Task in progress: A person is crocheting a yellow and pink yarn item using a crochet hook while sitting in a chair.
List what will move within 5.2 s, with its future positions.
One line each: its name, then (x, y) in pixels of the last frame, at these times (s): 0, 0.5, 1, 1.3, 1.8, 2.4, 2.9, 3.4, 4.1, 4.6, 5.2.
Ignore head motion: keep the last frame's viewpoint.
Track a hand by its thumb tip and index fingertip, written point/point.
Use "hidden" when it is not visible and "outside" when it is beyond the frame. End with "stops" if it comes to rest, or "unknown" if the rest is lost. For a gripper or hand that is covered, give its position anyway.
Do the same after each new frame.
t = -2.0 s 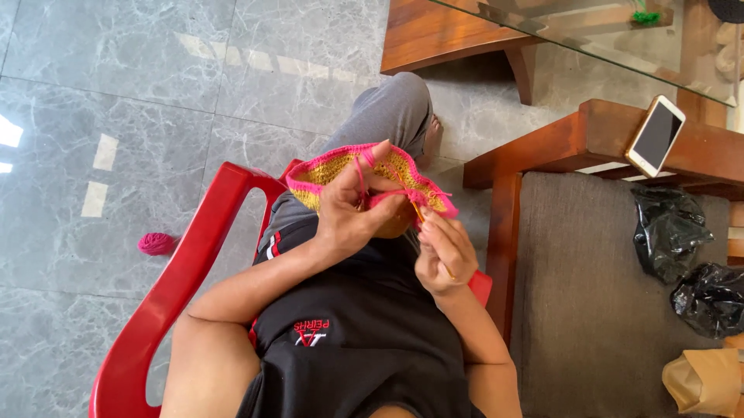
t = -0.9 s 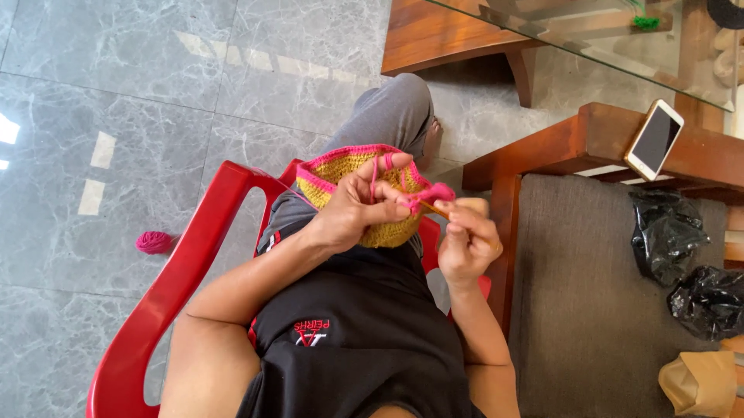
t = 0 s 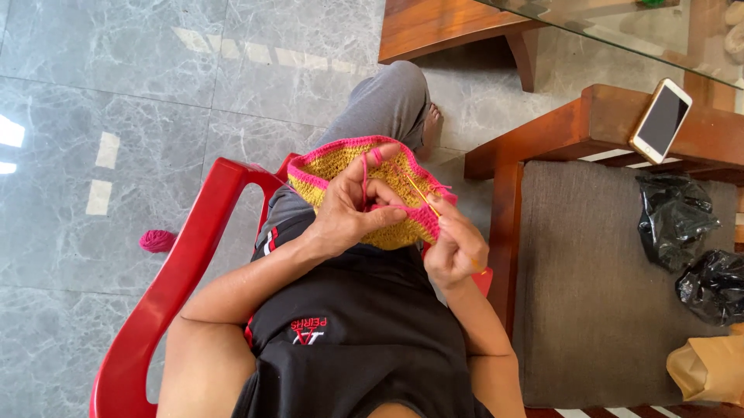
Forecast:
orange-gold crochet hook: (437, 212) (459, 208) (446, 226) (455, 213) (466, 227) (449, 245) (459, 218) (456, 208) (449, 219) (457, 213) (441, 240)
left hand: (406, 216)/(394, 145) (402, 211)/(393, 145) (404, 220)/(401, 155) (400, 218)/(401, 163) (397, 212)/(398, 172) (405, 217)/(398, 163) (410, 225)/(410, 182) (386, 215)/(390, 193) (383, 201)/(379, 112) (396, 243)/(391, 128) (418, 230)/(385, 130)
right hand: (447, 226)/(442, 221) (481, 206)/(468, 207) (452, 228)/(447, 226) (482, 208)/(468, 205) (484, 224)/(474, 225) (441, 255)/(439, 237) (473, 219)/(457, 216) (476, 202)/(461, 206) (470, 210)/(455, 213) (474, 213)/(462, 213) (417, 229)/(421, 223)

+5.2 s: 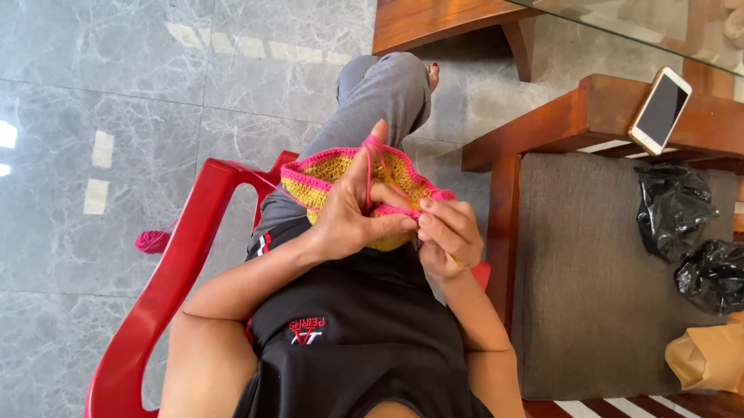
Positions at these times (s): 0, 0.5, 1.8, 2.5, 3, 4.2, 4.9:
orange-gold crochet hook: (439, 238) (464, 237) (451, 230) (463, 227) (450, 217) (467, 213) (428, 248)
left hand: (416, 229)/(379, 127) (400, 212)/(394, 139) (396, 209)/(385, 134) (390, 215)/(403, 159) (407, 218)/(409, 159) (403, 231)/(405, 157) (400, 208)/(400, 156)
right hand: (415, 227)/(418, 221) (487, 250)/(474, 238) (462, 239)/(457, 228) (487, 234)/(474, 225) (462, 217)/(452, 214) (492, 216)/(470, 212) (411, 237)/(413, 231)

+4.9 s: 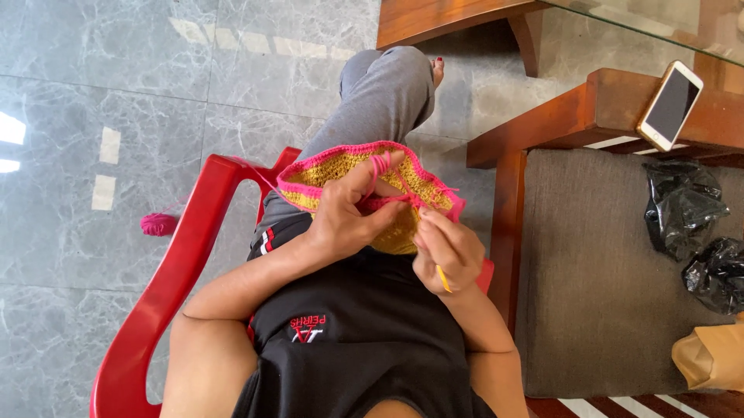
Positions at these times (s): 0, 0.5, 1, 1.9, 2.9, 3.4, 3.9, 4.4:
orange-gold crochet hook: (431, 246) (457, 245) (459, 213) (437, 220) (452, 228) (442, 202) (451, 213) (441, 222)
left hand: (404, 206)/(404, 153) (396, 204)/(397, 169) (402, 216)/(406, 189) (429, 226)/(419, 154) (400, 206)/(402, 155) (413, 217)/(419, 172) (354, 177)/(353, 193) (419, 218)/(366, 123)
right hand: (414, 235)/(416, 229) (466, 241)/(458, 238) (478, 213)/(463, 211) (428, 225)/(430, 221) (456, 232)/(448, 223) (460, 198)/(446, 198) (472, 201)/(458, 205) (437, 226)/(439, 222)

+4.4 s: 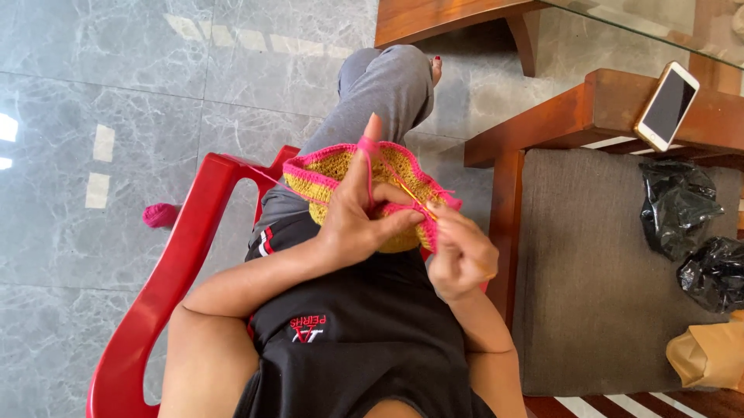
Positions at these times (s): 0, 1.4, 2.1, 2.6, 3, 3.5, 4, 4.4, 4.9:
yellow and pink crochet piece: (370, 195) (374, 200) (370, 200) (368, 202) (365, 198) (329, 156) (348, 225) (358, 228) (357, 229)
orange-gold crochet hook: (442, 223) (458, 238) (461, 226) (454, 212) (443, 208) (480, 139) (430, 203) (460, 193) (465, 209)
left hand: (420, 219)/(368, 123) (380, 219)/(407, 166) (386, 224)/(411, 170) (406, 222)/(410, 155) (407, 208)/(409, 155) (425, 136)/(413, 63) (405, 198)/(399, 139) (397, 207)/(397, 145) (392, 201)/(395, 150)
right hand: (438, 227)/(440, 223) (476, 247)/(465, 238) (480, 233)/(466, 225) (466, 213)/(454, 211) (439, 203)/(430, 200) (477, 136)/(464, 128) (428, 209)/(423, 191) (486, 195)/(468, 193) (485, 212)/(470, 207)

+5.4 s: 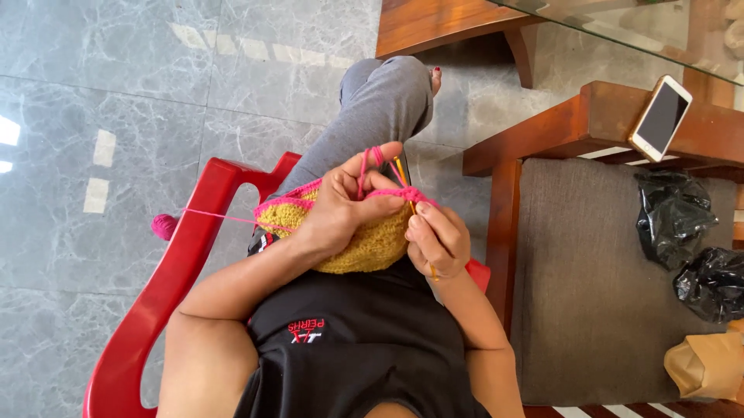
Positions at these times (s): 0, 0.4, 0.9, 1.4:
orange-gold crochet hook: (416, 216) (459, 241) (455, 211) (461, 217)
left hand: (403, 204)/(399, 147) (392, 212)/(397, 181) (403, 221)/(407, 193) (375, 211)/(396, 164)
right hand: (410, 229)/(410, 224) (467, 233)/(456, 235) (473, 207)/(456, 209) (482, 214)/(466, 215)

